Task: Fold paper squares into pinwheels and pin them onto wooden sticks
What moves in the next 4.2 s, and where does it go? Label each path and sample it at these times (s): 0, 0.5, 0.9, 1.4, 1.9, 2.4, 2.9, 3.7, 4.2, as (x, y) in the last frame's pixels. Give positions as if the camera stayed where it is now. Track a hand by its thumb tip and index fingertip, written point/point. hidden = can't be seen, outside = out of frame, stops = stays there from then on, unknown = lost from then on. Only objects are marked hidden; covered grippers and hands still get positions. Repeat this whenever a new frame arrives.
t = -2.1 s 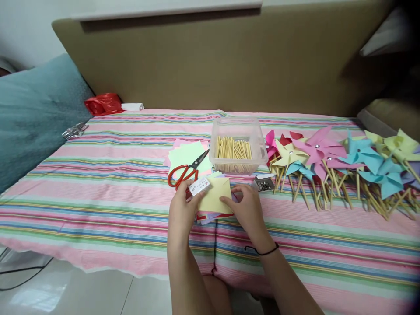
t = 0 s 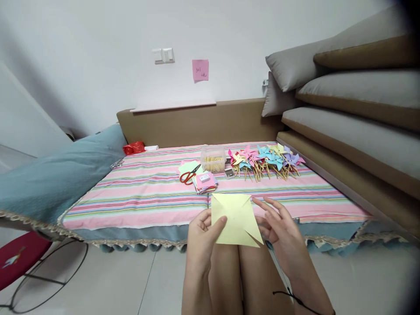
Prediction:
yellow paper square: (234, 220) (240, 223) (240, 219) (238, 216) (237, 218) (240, 220) (240, 222) (243, 224) (242, 226)
left hand: (228, 215)/(225, 212) (239, 218)/(231, 212) (242, 217)/(234, 210) (238, 213)/(235, 207) (238, 218)/(232, 210) (239, 219)/(232, 213) (241, 220)/(229, 210) (237, 219)/(245, 217) (241, 220)/(235, 213)
right hand: (267, 209)/(264, 199) (255, 217)/(259, 214) (255, 214)/(254, 213) (248, 218)/(247, 216) (244, 217)/(248, 204) (245, 218)/(256, 205) (244, 218)/(254, 205) stops

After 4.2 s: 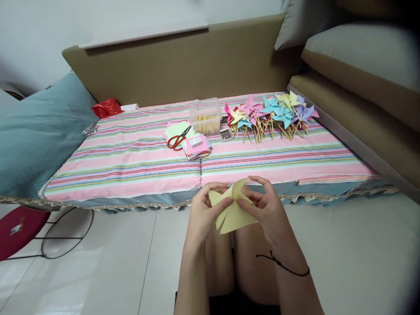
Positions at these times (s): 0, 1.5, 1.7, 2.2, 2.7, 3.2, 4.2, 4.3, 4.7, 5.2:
yellow paper square: (234, 204) (234, 201) (234, 201) (234, 203) (231, 192) (235, 203) (230, 197) stops
left hand: (233, 197)/(226, 187) (233, 195)/(217, 186) (233, 194)/(217, 185) (236, 201)/(219, 185) (231, 189)/(210, 185) (231, 199)/(213, 186) (228, 194)/(206, 187) (228, 193)/(205, 187) (227, 191)/(204, 188) (231, 195)/(207, 189)
right hand: (238, 198)/(249, 179) (238, 196)/(250, 180) (238, 197)/(250, 180) (237, 199)/(250, 182) (237, 193)/(253, 176) (238, 202)/(251, 179) (244, 187)/(249, 180) (245, 187)/(248, 184) (239, 192)/(237, 192) (236, 194)/(237, 195)

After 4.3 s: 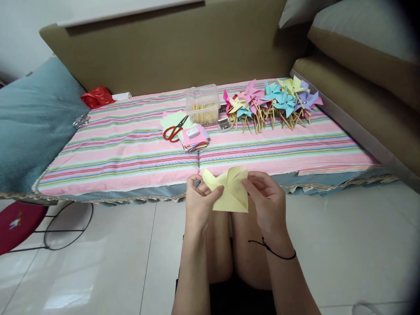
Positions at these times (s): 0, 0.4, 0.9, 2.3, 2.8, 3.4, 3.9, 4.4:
right hand: (244, 179)/(247, 176) (237, 185)/(236, 184) (234, 186)/(235, 187) (233, 188)/(250, 169) (231, 189)/(249, 172) (235, 188)/(252, 174) (231, 187)/(247, 170) (231, 189)/(247, 171)

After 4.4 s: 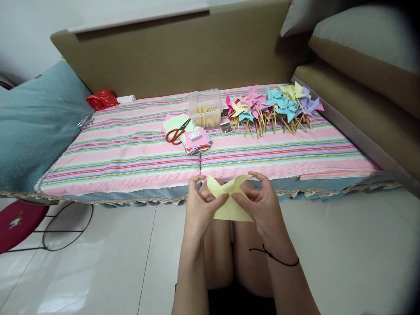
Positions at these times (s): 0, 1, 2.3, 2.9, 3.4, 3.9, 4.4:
yellow paper square: (230, 194) (228, 195) (227, 182) (229, 182) (227, 181) (232, 182) (232, 181)
left hand: (231, 192)/(206, 180) (228, 192)/(203, 182) (226, 184)/(203, 181) (229, 183)/(204, 182) (226, 182)/(202, 183) (232, 183)/(209, 183) (231, 183)/(208, 184)
right hand: (233, 192)/(249, 174) (236, 193)/(253, 174) (230, 187)/(231, 184) (233, 187)/(242, 184) (233, 187)/(243, 183) (239, 183)/(251, 184) (239, 184)/(256, 178)

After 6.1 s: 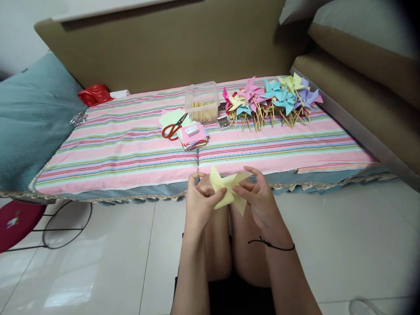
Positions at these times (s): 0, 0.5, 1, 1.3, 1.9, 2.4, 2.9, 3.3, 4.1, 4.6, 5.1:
yellow paper square: (229, 187) (229, 188) (228, 188) (228, 188) (227, 188) (224, 186) (215, 178) (195, 170) (200, 170) (201, 170) (204, 171)
small metal pin: hidden hidden hidden hidden hidden hidden hidden hidden hidden (227, 127) (239, 138)
left hand: (228, 188)/(204, 177) (229, 190)/(208, 175) (229, 190)/(206, 177) (230, 191)/(206, 177) (227, 188)/(205, 175) (224, 186)/(203, 173) (214, 175)/(196, 170) (195, 165)/(185, 168) (198, 164)/(188, 169) (201, 163)/(188, 167) (206, 167)/(188, 167)
right hand: (233, 186)/(245, 169) (229, 187)/(246, 169) (229, 188)/(245, 169) (228, 188)/(245, 168) (230, 186)/(242, 169) (225, 187)/(241, 167) (216, 172)/(227, 157) (227, 124)/(224, 127) (219, 124)/(218, 129) (231, 125)/(232, 131) (238, 136)/(240, 141)

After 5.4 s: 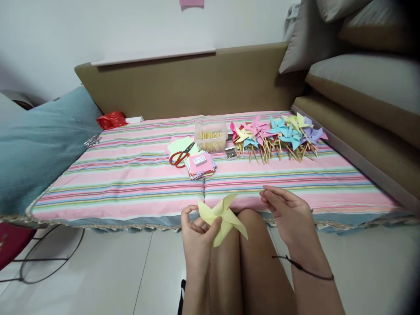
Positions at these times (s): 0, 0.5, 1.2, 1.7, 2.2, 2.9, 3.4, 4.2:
yellow paper square: (221, 217) (226, 224) (228, 224) (229, 227) (230, 230) (230, 227) (236, 230) (240, 239)
small metal pin: (264, 187) (234, 230) (235, 231) (237, 235) (236, 237) hidden hidden hidden
left hand: (222, 215)/(198, 209) (233, 228)/(205, 214) (234, 230)/(205, 214) (233, 232)/(200, 218) (235, 236)/(202, 219) (234, 233)/(205, 217) (239, 235)/(211, 216) (240, 238)/(211, 216)
right hand: (262, 192)/(263, 189) (239, 234)/(236, 235) (243, 235)/(236, 234) (243, 236)/(240, 240) (241, 235)/(239, 238) (239, 234)/(249, 225) (241, 241)/(260, 200) (243, 242)/(262, 201)

